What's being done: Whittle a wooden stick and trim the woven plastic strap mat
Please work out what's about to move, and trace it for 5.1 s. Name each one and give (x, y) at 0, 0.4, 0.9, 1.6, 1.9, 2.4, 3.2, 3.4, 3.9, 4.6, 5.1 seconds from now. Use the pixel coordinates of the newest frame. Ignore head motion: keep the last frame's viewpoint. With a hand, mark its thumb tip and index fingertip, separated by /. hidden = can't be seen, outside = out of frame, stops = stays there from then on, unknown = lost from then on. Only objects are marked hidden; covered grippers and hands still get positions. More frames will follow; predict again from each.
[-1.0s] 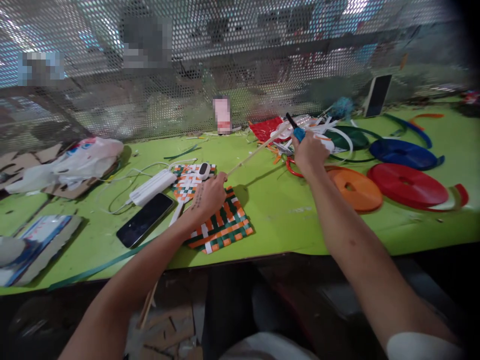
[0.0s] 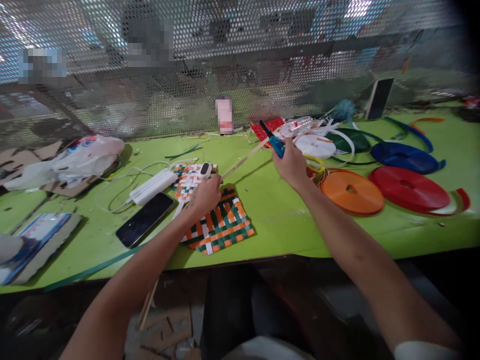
long pale wooden stick: (235, 166) (228, 153) (237, 147) (235, 152) (234, 153) (235, 156) (235, 159) stops
blue utility knife: (276, 144) (302, 131) (309, 123) (259, 152) (255, 155) (253, 159) (251, 160) (252, 160) (248, 167) stops
left hand: (217, 184)/(221, 184) (213, 175)/(215, 175) (222, 174)/(225, 178) (222, 176)/(226, 180) (223, 176)/(227, 181) (224, 176)/(227, 181) (224, 177)/(228, 183) (224, 177)/(227, 182) (225, 178)/(228, 184) (227, 179)/(226, 188) (228, 180)/(221, 189)
right hand: (274, 151)/(280, 142) (295, 133)/(298, 127) (301, 130)/(304, 127) (256, 160)/(257, 149) (253, 164)/(253, 152) (251, 167)/(251, 156) (250, 169)/(251, 157) (250, 168)/(251, 158) (246, 175)/(248, 165) stops

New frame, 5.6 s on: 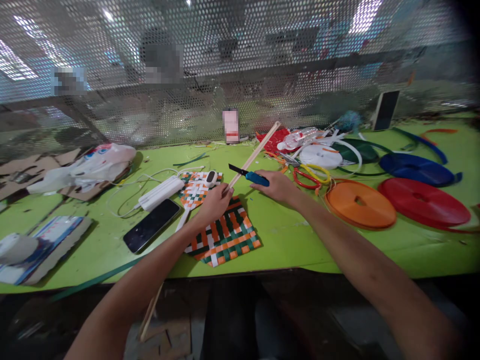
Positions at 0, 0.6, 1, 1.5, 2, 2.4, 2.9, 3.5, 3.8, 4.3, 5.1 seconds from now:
long pale wooden stick: (241, 171) (241, 171) (241, 171) (241, 172) (241, 172) (241, 172) (241, 170) (231, 159) (238, 170) (239, 172) (242, 173)
blue utility knife: (253, 177) (253, 177) (253, 177) (253, 177) (253, 177) (253, 178) (253, 176) (255, 167) (258, 173) stops
left hand: (233, 188)/(226, 198) (233, 189)/(226, 198) (233, 189)/(226, 198) (233, 189)/(226, 198) (234, 190)/(226, 198) (233, 190)/(226, 198) (231, 188)/(225, 197) (229, 179)/(231, 178) (238, 186)/(240, 187) (238, 191)/(241, 190) (236, 191)/(240, 192)
right hand: (251, 186)/(252, 176) (251, 186)/(252, 177) (251, 185)/(252, 177) (251, 186)/(253, 177) (251, 186)/(252, 178) (251, 186)/(252, 178) (252, 184)/(253, 176) (254, 175)/(257, 167) (258, 178)/(262, 178) (259, 180)/(261, 184) (260, 181)/(263, 184)

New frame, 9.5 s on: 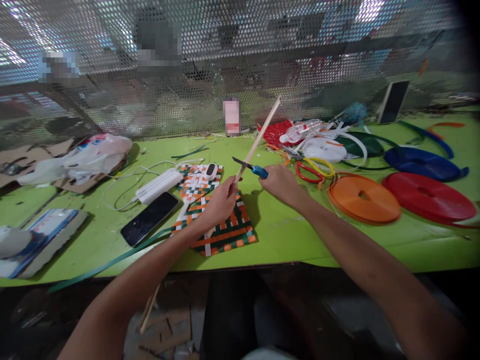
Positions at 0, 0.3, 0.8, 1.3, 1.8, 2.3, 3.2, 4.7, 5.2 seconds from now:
blue utility knife: (258, 171) (258, 172) (257, 172) (257, 172) (259, 171) (258, 169) (262, 167) (262, 167) (288, 148)
right hand: (263, 177)/(264, 179) (263, 178)/(264, 180) (262, 178)/(263, 181) (262, 179)/(263, 182) (263, 177)/(265, 179) (265, 177)/(265, 179) (270, 174)/(272, 173) (270, 171)/(272, 171) (299, 154)/(302, 155)

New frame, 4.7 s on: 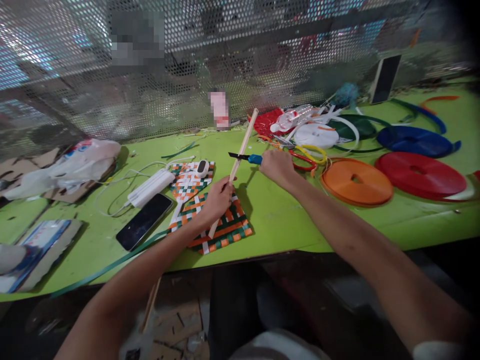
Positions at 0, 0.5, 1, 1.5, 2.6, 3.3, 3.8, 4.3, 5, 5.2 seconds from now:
long pale wooden stick: (233, 173) (235, 166) (236, 167) (235, 165) (238, 165) (236, 167) (236, 168) (236, 168) (234, 167) (236, 164)
blue utility knife: (254, 159) (279, 137) (257, 156) (256, 150) (260, 158) (258, 163) (257, 163) (256, 163) (253, 160) (256, 155)
left hand: (235, 183)/(236, 187) (235, 184)/(240, 182) (233, 183)/(239, 182) (237, 179)/(241, 176) (234, 183)/(239, 183) (233, 183)/(238, 183) (233, 183)/(238, 183) (233, 183)/(238, 184) (234, 180)/(238, 179) (234, 179)/(238, 179)
right hand: (262, 163)/(265, 163) (290, 143)/(294, 143) (262, 161)/(267, 159) (266, 152)/(267, 151) (269, 163)/(269, 161) (265, 169)/(266, 168) (264, 170)/(265, 170) (263, 170)/(264, 170) (263, 160)/(264, 161) (263, 158)/(266, 159)

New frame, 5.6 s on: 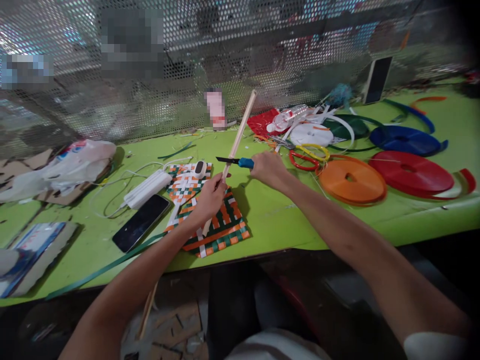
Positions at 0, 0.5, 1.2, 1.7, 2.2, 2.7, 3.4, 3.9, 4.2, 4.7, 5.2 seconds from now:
long pale wooden stick: (229, 163) (230, 161) (229, 165) (231, 168) (232, 168) (233, 171) (232, 165) (232, 169) (232, 171) (240, 170) (234, 172)
blue utility knife: (245, 163) (247, 163) (247, 163) (248, 163) (250, 161) (253, 159) (251, 158) (251, 161) (253, 158) (287, 138) (254, 158)
left hand: (230, 182)/(232, 180) (228, 181)/(233, 179) (226, 182)/(227, 189) (231, 184)/(233, 185) (232, 182)/(235, 184) (233, 183)/(236, 183) (232, 182)/(235, 182) (233, 184)/(232, 188) (234, 183)/(236, 182) (237, 190)/(241, 189) (234, 185)/(237, 185)
right hand: (253, 169)/(255, 168) (253, 167)/(256, 169) (254, 169)/(256, 170) (257, 167)/(259, 166) (258, 166)/(260, 164) (261, 162)/(264, 160) (259, 165)/(261, 164) (258, 165)/(261, 164) (262, 160)/(264, 160) (290, 146)/(295, 146) (261, 162)/(264, 161)

